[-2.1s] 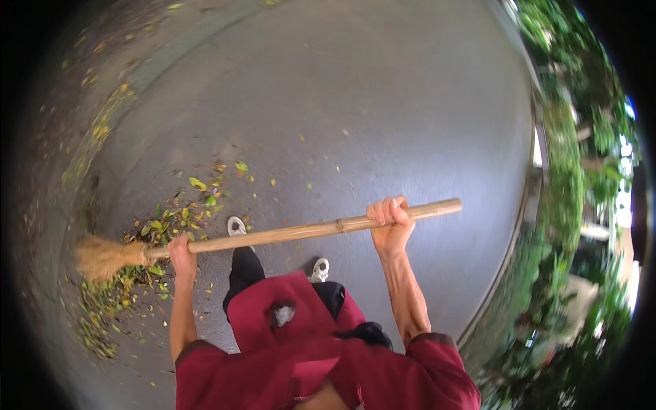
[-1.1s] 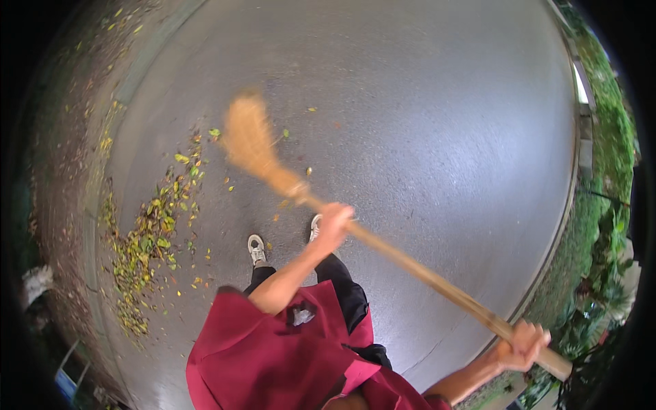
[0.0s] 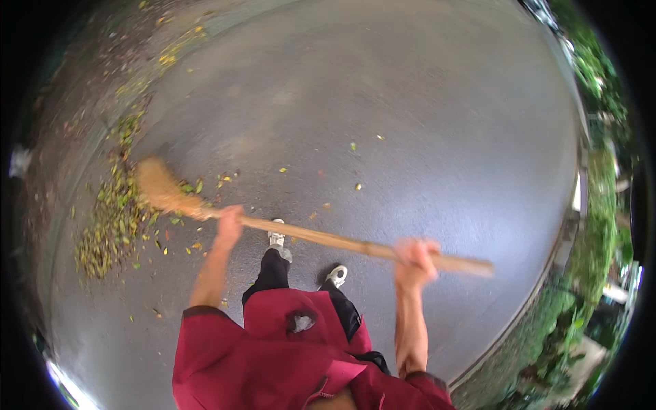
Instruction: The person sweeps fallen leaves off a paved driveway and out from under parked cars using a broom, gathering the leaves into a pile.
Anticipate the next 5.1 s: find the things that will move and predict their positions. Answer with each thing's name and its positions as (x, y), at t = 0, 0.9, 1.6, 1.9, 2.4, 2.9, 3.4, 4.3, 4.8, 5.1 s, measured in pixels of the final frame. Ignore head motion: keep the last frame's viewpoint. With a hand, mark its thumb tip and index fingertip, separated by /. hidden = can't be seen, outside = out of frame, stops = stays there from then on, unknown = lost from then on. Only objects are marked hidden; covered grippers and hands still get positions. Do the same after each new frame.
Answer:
straw broom with bamboo handle: (302, 234) (445, 320) (386, 352) (421, 355) (288, 377) (347, 404) outside (271, 402) (213, 343) (163, 338)
pile of fallen leaves: (115, 213) (142, 267) (142, 267) (142, 267) (131, 289) (110, 242) (110, 242) (110, 242) (110, 242) (65, 306)
left hand: (243, 217)/(245, 216) (431, 291)/(432, 291) (381, 343)/(381, 343) (416, 346)/(417, 347) (233, 344)/(234, 345) outside (278, 394)/(276, 391) (253, 369)/(253, 370) (242, 358)/(238, 359) (171, 315)/(170, 314)
right hand: (429, 250)/(431, 259) (478, 407)/outside outside outside (377, 396)/(375, 398) outside outside outside outside outside

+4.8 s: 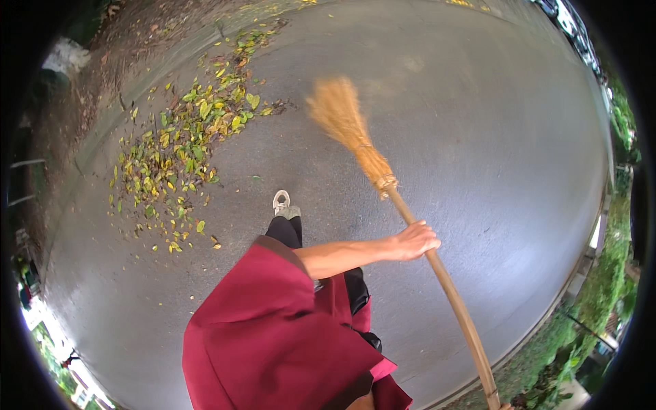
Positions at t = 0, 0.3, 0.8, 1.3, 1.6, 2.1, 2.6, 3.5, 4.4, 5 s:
straw broom with bamboo handle: (412, 224) (340, 210) (328, 140) (324, 92) (358, 67) (395, 22) (265, 34) (214, 64) (209, 135) (104, 189)
pile of fallen leaves: (179, 143) (154, 118) (118, 143) (144, 105) (136, 152) (136, 152) (136, 47) (139, 182) (139, 182) (73, 200)
left hand: (427, 252)/(425, 251) (319, 202)/(318, 201) (366, 166)/(366, 166) (272, 113)/(274, 110) (342, 80)/(344, 76) (391, 36)/(389, 34) (221, 65)/(221, 66) (224, 76)/(223, 75) (223, 156)/(218, 156) (110, 188)/(111, 187)
right hand: outside (536, 288)/(523, 301) (558, 371)/(540, 373) (452, 73)/(458, 85) (577, 140)/(569, 150) (556, 48)/(550, 55) outside outside outside (105, 178)/(107, 190)

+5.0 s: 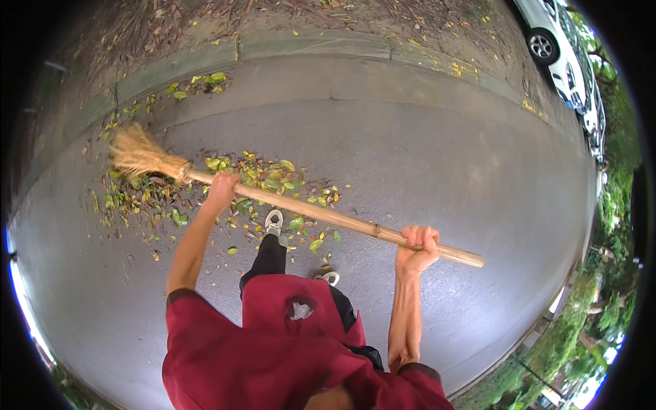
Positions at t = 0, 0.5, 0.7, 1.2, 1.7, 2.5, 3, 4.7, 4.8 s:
straw broom with bamboo handle: (292, 205) (358, 337) (409, 355) (336, 351) (365, 388) outside outside (244, 393) (252, 397)
pile of fallen leaves: (169, 190) (197, 278) (197, 278) (167, 300) (131, 204) stops
left hand: (238, 185)/(241, 184) (364, 342)/(367, 341) (405, 365)/(406, 366) (307, 314)/(308, 315) (364, 386)/(366, 388) (323, 396)/(327, 397) (317, 392)/(316, 391) (241, 375)/(239, 375) (249, 384)/(247, 383)
right hand: (430, 232)/(430, 247) outside outside (419, 409)/outside outside outside outside outside outside

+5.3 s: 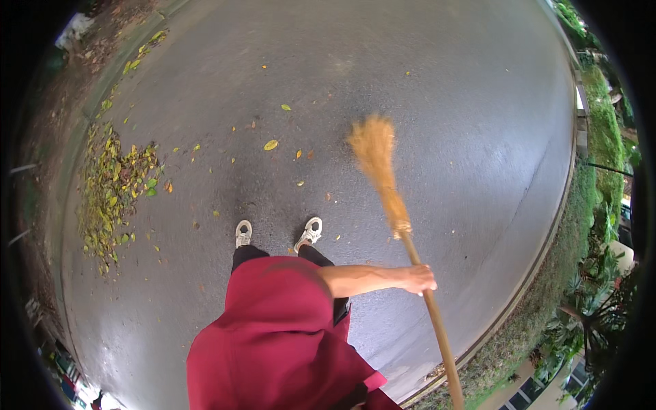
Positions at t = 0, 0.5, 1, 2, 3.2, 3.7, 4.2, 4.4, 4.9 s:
straw broom with bamboo handle: (415, 258) (248, 273) (328, 364) (256, 362) (231, 308) (151, 244) (139, 154) (136, 115) (113, 94)
pile of fallen leaves: (115, 187) (93, 229) (106, 205) (106, 205) (106, 205) (62, 232) (89, 221) stops
left hand: (422, 295)/(422, 290) (199, 244)/(200, 242) (327, 357)/(328, 358) (252, 346)/(254, 346) (210, 249)/(208, 248) (161, 233)/(159, 230) (163, 161)/(158, 161) (166, 110)/(161, 111) (122, 114)/(122, 110)
right hand: outside (367, 310)/(365, 317) outside outside outside (212, 301)/(223, 315) unknown

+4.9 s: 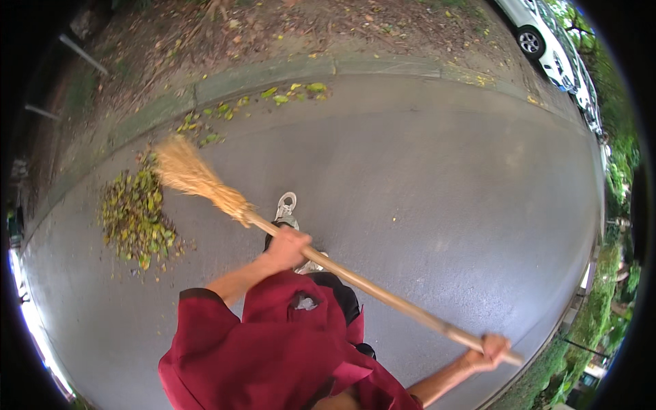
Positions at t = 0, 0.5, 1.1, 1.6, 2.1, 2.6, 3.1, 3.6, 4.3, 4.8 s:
straw broom with bamboo handle: (330, 265) (423, 177) (254, 192) (346, 186) (169, 196) (177, 213) (130, 213) (136, 273) (111, 293) (116, 341)
pile of fallen leaves: (136, 213) (136, 213) (123, 202) (114, 203) (88, 194) (133, 224) (133, 224) (133, 224) (65, 240) (79, 277)
left hand: (300, 248)/(302, 245) (407, 164)/(405, 163) (214, 194)/(215, 194) (367, 213)/(363, 214) (167, 199)/(167, 199) (183, 224)/(179, 223) (148, 201)/(145, 199) (143, 274)/(143, 273) (128, 282)/(128, 280) (116, 301)/(115, 302)
right hand: (506, 343)/(497, 348) (532, 331)/(515, 338) (421, 191)/(424, 209) outside (239, 187)/(240, 204) outside (133, 314)/(142, 332) outside (104, 399)/(112, 405) outside

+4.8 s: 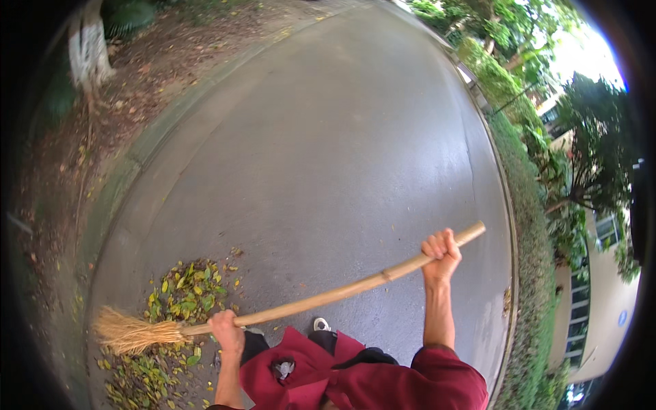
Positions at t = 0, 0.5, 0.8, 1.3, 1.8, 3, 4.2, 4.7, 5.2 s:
straw broom with bamboo handle: (292, 309) (433, 303) (393, 325) (343, 335) (323, 304) (171, 335) (393, 391) outside outside
pile of fallen leaves: (164, 333) (214, 347) (206, 358) (137, 390) (137, 390) (137, 390) (137, 390) hidden outside
left hand: (232, 320)/(233, 320) (393, 285)/(393, 286) (333, 331)/(329, 334) (313, 334)/(314, 325) (311, 291)/(310, 293) (173, 326)/(170, 326) (400, 394)/(399, 394) outside outside
right hand: (451, 232)/(450, 242) (549, 330)/(545, 337) (502, 271)/(506, 274) (504, 300)/(498, 301) (520, 309)/(514, 312) (343, 343)/(339, 353) unknown

